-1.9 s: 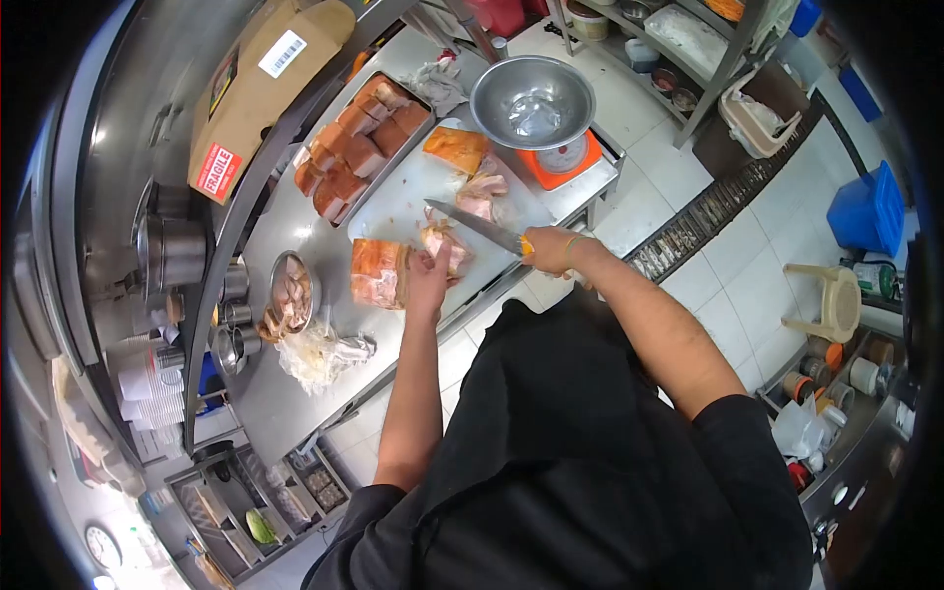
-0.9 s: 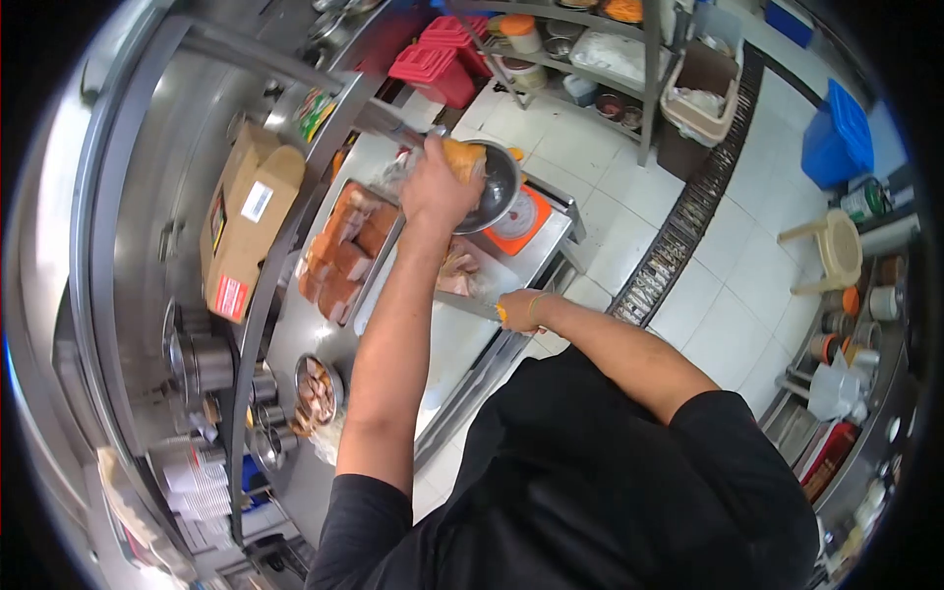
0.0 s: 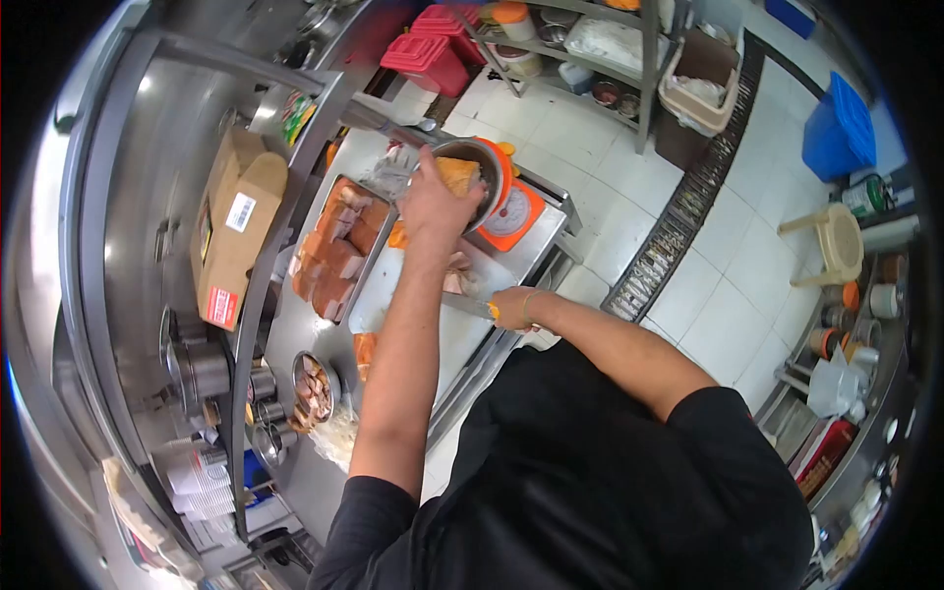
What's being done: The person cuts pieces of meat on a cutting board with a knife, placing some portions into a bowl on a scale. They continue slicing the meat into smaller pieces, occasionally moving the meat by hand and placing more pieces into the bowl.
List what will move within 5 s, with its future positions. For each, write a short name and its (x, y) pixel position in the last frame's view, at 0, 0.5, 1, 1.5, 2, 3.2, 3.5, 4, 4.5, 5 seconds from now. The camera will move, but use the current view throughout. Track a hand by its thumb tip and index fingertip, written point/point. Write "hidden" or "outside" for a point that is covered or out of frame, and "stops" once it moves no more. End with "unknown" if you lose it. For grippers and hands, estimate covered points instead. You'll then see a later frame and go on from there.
knife with yellow handle: (469, 304) (468, 304) (425, 309) (423, 314) (410, 306) (422, 304) (454, 310) (436, 303) (435, 310) (495, 279)
small pork chunk with orange skin: (457, 176) (393, 251) (426, 317) (433, 316) (436, 315) (431, 317) (398, 300) (378, 278) (361, 257) (345, 240)
left hand: (479, 191)/(421, 150) (408, 270)/(362, 233) (435, 329)/(404, 306) (440, 327)/(412, 305) (443, 327)/(416, 306) (439, 333)/(408, 306) (413, 308)/(376, 289) (354, 214)/(329, 219) (340, 214)/(315, 222) (426, 292)/(419, 279)
right hand: (499, 326)/(509, 322) (493, 321)/(503, 308) (470, 332)/(480, 318) (470, 341)/(480, 331) (448, 323)/(453, 315) (464, 322)/(469, 312) (477, 326)/(485, 312) (476, 327)/(486, 312) (476, 333)/(485, 318) (539, 311)/(551, 294)

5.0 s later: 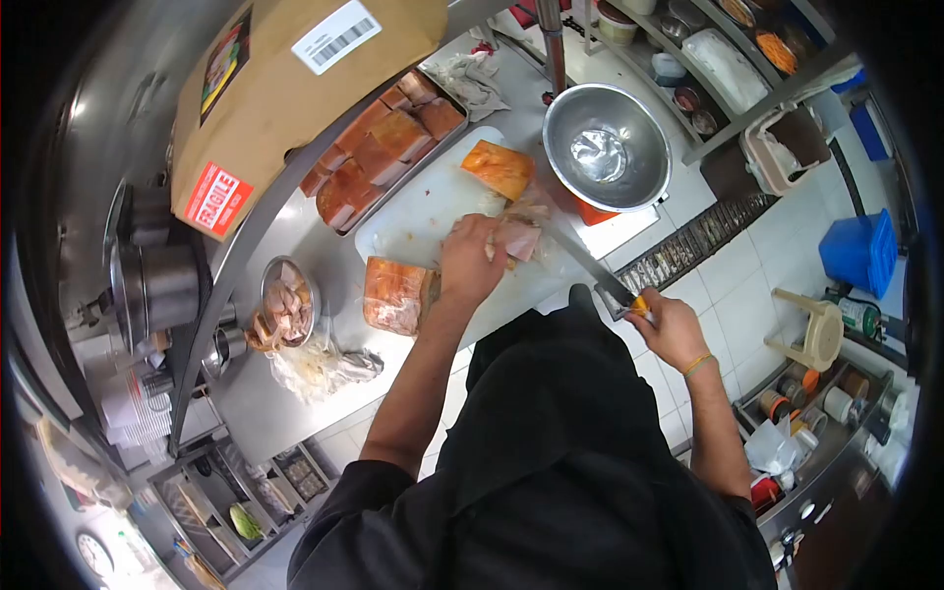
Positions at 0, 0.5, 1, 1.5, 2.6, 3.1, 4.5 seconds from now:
knife with yellow handle: (590, 263) (541, 292) (542, 259) (556, 272) (583, 265) (572, 268) (536, 279)
wedge of pork with orange skin: (497, 168) (509, 173) (439, 179) (453, 250) (443, 251) (443, 251) (473, 257)
clear plastic wrap: (525, 201) (525, 201) (525, 201) (525, 201) (391, 202) (298, 373) (313, 365)
left hand: (500, 244)/(498, 226) (483, 177)/(502, 145) (432, 206)/(423, 169) (450, 254)/(438, 190) (346, 192)/(336, 183) (276, 392)/(269, 392) (453, 257)/(455, 214)
right hand: (630, 318)/(646, 305) (596, 327)/(605, 309) (586, 298)/(598, 286) (607, 316)/(620, 301) (627, 317)/(644, 306) (614, 317)/(628, 308) (571, 343)/(589, 336)

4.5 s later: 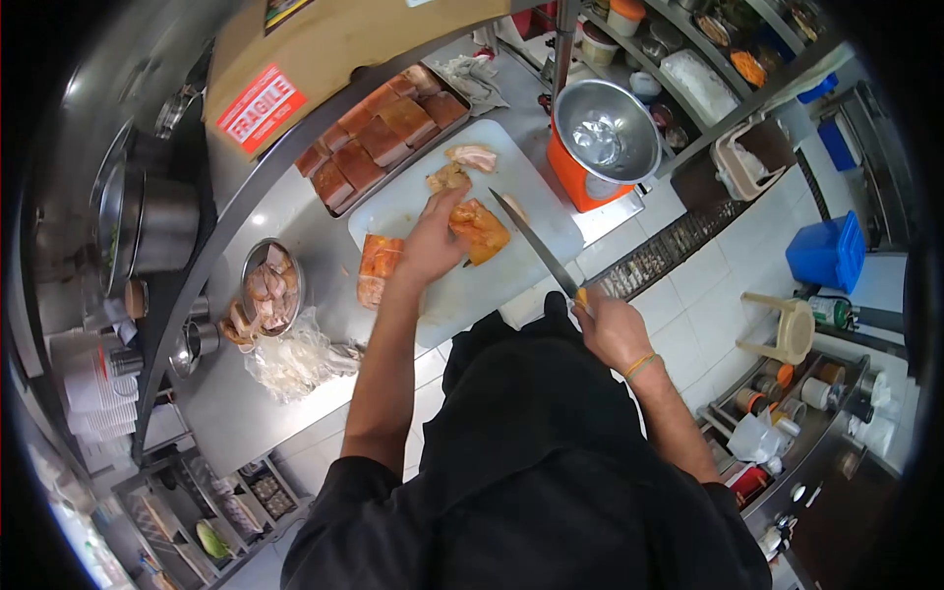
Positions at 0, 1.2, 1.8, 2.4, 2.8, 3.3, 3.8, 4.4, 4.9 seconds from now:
knife with yellow handle: (541, 249) (519, 243) (507, 234) (502, 233) (524, 262) (528, 260) (531, 265) (541, 273) (557, 275)
wedge of pork with orange skin: (479, 230) (490, 233) (497, 245) (489, 239) (487, 240) (490, 239) (488, 239) (479, 256) (498, 264)
left hand: (460, 228)/(465, 186) (481, 215)/(470, 202) (488, 222)/(474, 208) (483, 218)/(468, 206) (484, 224)/(468, 210) (482, 227)/(465, 214) (482, 231)/(465, 217) (501, 261)/(469, 228) (518, 280)/(490, 235)
right hand: (577, 309)/(593, 304) (560, 286)/(564, 283) (549, 281)/(552, 276) (545, 281)/(546, 276) (568, 303)/(571, 299) (577, 309)/(577, 301) (586, 327)/(588, 313) (602, 317)/(601, 312) (606, 322)/(605, 317)

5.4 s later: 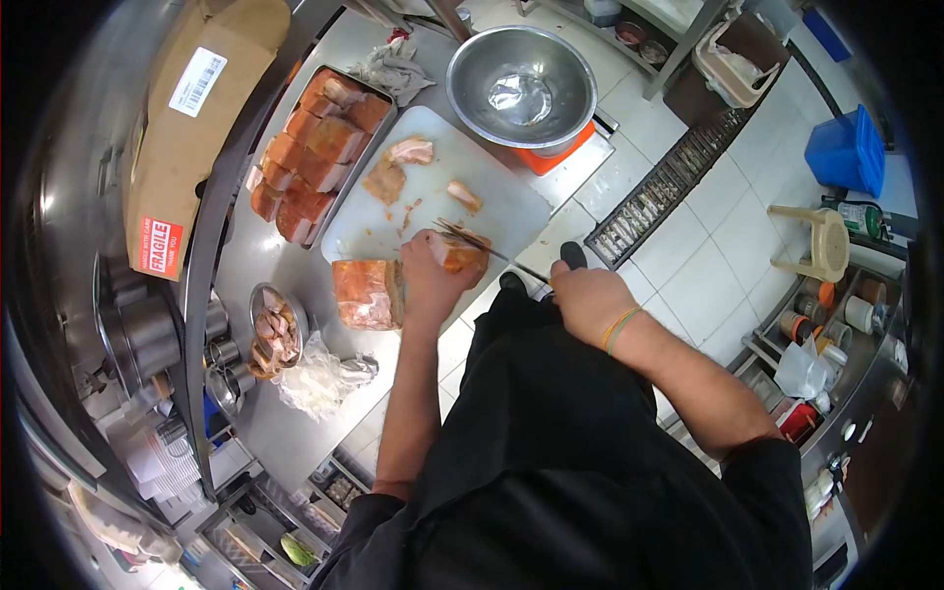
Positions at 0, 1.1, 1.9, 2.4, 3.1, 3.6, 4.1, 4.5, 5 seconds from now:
knife with yellow handle: (501, 258) (493, 249) (537, 222) (521, 206) (501, 186) (501, 189) (519, 207) (518, 220) (507, 219)
wedge of pork with orange skin: (459, 251) (462, 277) (438, 272) stops
pink fatty pork slice: (411, 150) (411, 150) (411, 150) (411, 150) (411, 150) (411, 150) (411, 150) (411, 150) (434, 152)
small dark meat scrap: hidden (447, 240) (447, 240) (375, 293) (302, 351) (258, 383) (302, 358) (339, 337) (339, 337)
left hand: (475, 269)/(429, 233) (477, 291)/(442, 260) (432, 261)/(406, 232) unknown
right hand: (569, 295)/(569, 284) (563, 272)/(565, 264) (570, 284)/(589, 270) unknown

